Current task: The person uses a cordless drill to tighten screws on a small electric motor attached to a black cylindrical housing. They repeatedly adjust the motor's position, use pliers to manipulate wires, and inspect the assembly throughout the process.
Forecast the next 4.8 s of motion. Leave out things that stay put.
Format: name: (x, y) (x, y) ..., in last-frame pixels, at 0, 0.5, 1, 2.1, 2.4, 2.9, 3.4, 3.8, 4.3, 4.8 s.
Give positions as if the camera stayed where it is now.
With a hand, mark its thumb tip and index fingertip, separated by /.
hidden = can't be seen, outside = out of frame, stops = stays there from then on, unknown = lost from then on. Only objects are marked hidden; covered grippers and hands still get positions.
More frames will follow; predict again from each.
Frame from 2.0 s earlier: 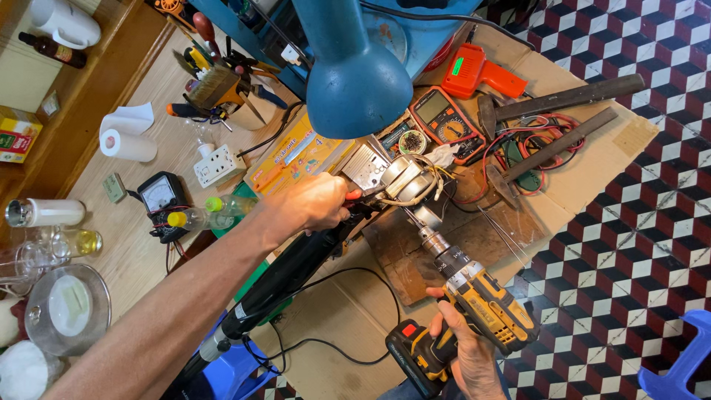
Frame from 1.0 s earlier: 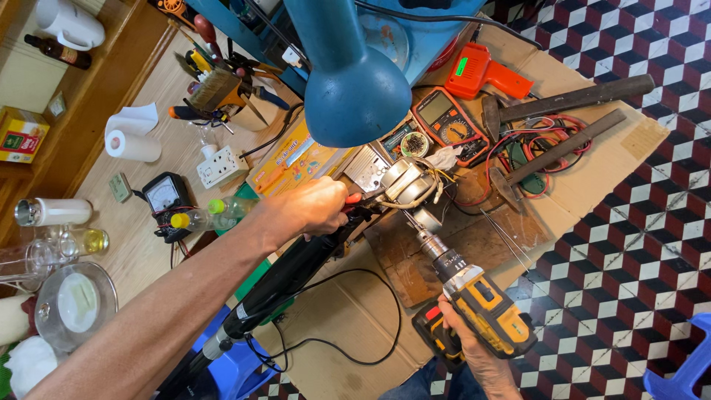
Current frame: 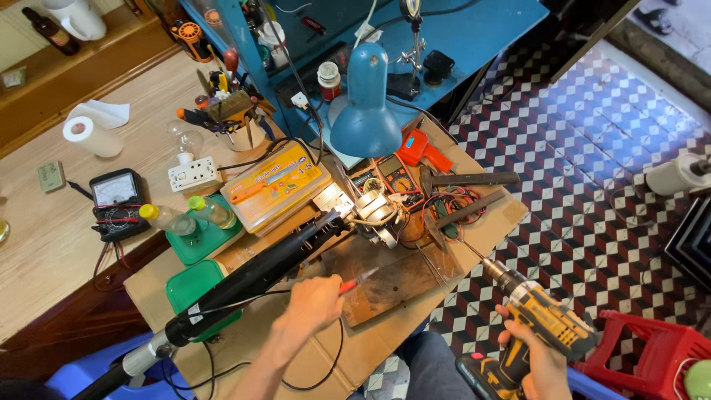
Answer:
yellow and black cordless drill: (535, 319) (471, 206) (460, 197) stops
red-handled pliers: (351, 284) (360, 298) (351, 320) stops
silver fan motor on black cylindrical housing: (375, 211) (375, 211) (362, 233) (353, 227) stops
left hand: (341, 294)/(332, 293) (373, 305)/(350, 289) (383, 237)/(354, 248) (376, 232)/(346, 248) stops
right hand: (508, 324)/(516, 303) (465, 214)/(457, 214) (386, 198)/(384, 202) (333, 184)/(332, 189) stops

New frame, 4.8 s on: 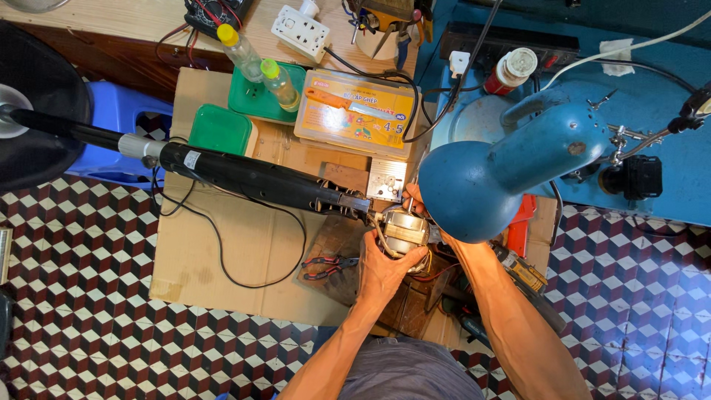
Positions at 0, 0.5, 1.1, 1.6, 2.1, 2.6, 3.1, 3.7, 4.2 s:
silver fan motor on black cylindrical housing: (404, 231) (393, 233) (388, 259) (384, 258) (383, 291) (396, 294) (400, 315) (416, 317) (434, 326)
left hand: (424, 250)/(384, 232) (343, 255)/(336, 244) (320, 284)/(319, 272) (318, 279)/(308, 267) (332, 276)/(317, 267) (357, 305)/(355, 295) (370, 325)/(377, 306) (380, 327)/(393, 309) (445, 319)/(446, 308)
right hand: (437, 160)/(426, 163) (426, 210)/(416, 205) (416, 241)/(411, 227) (405, 243)/(401, 231) (409, 275)/(403, 255) (445, 284)/(442, 269) (528, 341)/(523, 333) (513, 336)/(514, 329) (515, 294)/(522, 294)

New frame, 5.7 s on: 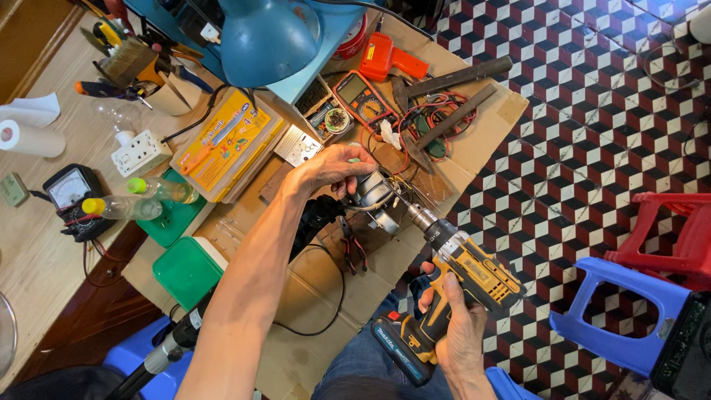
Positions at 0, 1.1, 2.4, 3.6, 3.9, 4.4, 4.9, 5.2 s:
yellow and black cordless drill: (462, 272) (460, 269) (452, 271) (455, 266) (455, 264) (454, 263) (457, 260) (450, 254)
left hand: (373, 167)/(370, 170) (369, 164)/(369, 169) (372, 166)/(369, 170) (370, 161)/(368, 167) (369, 161)/(368, 167) (367, 157)/(367, 163) (366, 153)/(363, 153) (371, 156)/(367, 151)
right hand: (449, 277)/(449, 261) (448, 275)/(443, 261) (445, 272)/(434, 264) (448, 267)/(433, 258) (448, 266)/(433, 258) (448, 265)/(434, 257) (453, 263)/(437, 252) (450, 259)/(432, 252)

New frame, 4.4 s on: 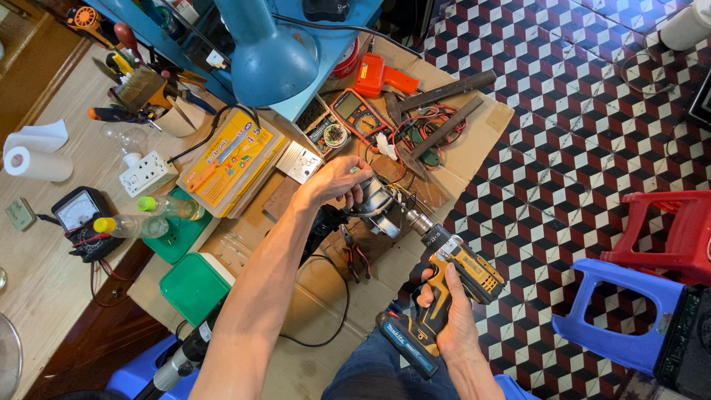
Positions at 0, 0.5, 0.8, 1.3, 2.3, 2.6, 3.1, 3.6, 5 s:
yellow and black cordless drill: (458, 269) (460, 266) (459, 261) (462, 263) (476, 265) (476, 262) (489, 262) (497, 263) (428, 281)
silver fan motor on black cylindrical housing: (372, 197) (373, 194) (374, 194) (370, 192) (378, 193) (379, 197) (373, 199) (370, 199) (340, 207)
left hand: (369, 170)/(369, 176) (368, 166)/(365, 166) (373, 168)/(368, 164) (371, 160)/(367, 158) (385, 187)/(387, 182) (388, 189)/(385, 186) (385, 198)/(386, 189) (375, 199)/(376, 196) (260, 174)/(263, 169)
right hand: (452, 269)/(438, 263) (457, 266)/(441, 257) (454, 264)/(436, 258) (459, 264)/(443, 255) (470, 266)/(455, 258) (469, 263)/(453, 255) (486, 268)/(469, 256) (494, 263)/(475, 253) (419, 286)/(409, 275)

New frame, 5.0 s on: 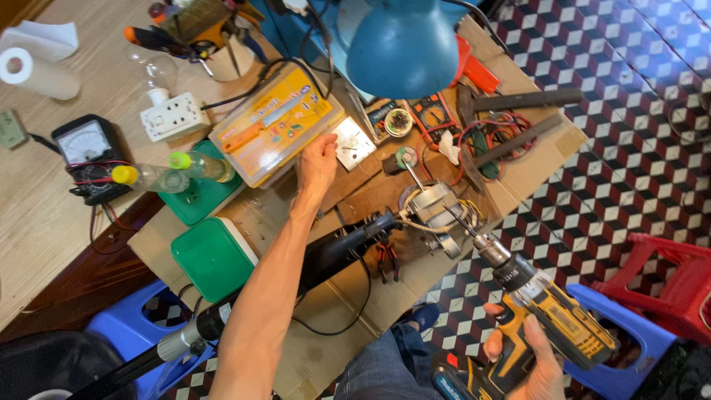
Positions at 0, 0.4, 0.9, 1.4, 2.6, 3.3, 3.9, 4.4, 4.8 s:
yellow and black cordless drill: (541, 317) (524, 336) (511, 328) (503, 333) (500, 337) stops
silver fan motor on black cylindrical housing: (434, 207) (438, 203) (447, 200) (445, 204) (445, 205) (447, 209) (452, 210) stops
left hand: (337, 146)/(340, 140) (412, 208)/(413, 200) (423, 207)/(421, 198) (423, 201)/(413, 203) (417, 205)/(410, 208) stops
right hand: (532, 320)/(510, 302) (518, 334)/(498, 317) (508, 326)/(489, 310) (499, 329)/(478, 314) (493, 330)/(459, 320) (484, 332)/(467, 320) stops

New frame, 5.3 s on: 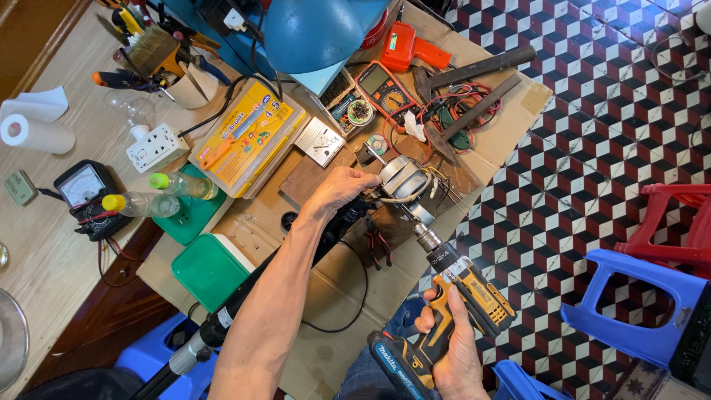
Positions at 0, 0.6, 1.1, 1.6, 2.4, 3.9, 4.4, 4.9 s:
yellow and black cordless drill: (463, 292) (472, 296) (500, 311) (527, 309) (563, 220) (517, 310) (497, 311) (466, 291)
left hand: (378, 180)/(373, 190) (373, 171)/(370, 177) (366, 164)/(367, 169) (320, 156)/(319, 162) (306, 161)/(311, 153) (378, 200)/(383, 196) (382, 199)/(386, 192) (400, 211)/(407, 200)
right hand: (456, 291)/(440, 285) (463, 293)/(448, 283) (487, 313)/(475, 295) (508, 306)/(478, 295) (555, 219)/(534, 208) (507, 309)/(488, 297) (492, 309)/(474, 297) (465, 289)/(450, 275)

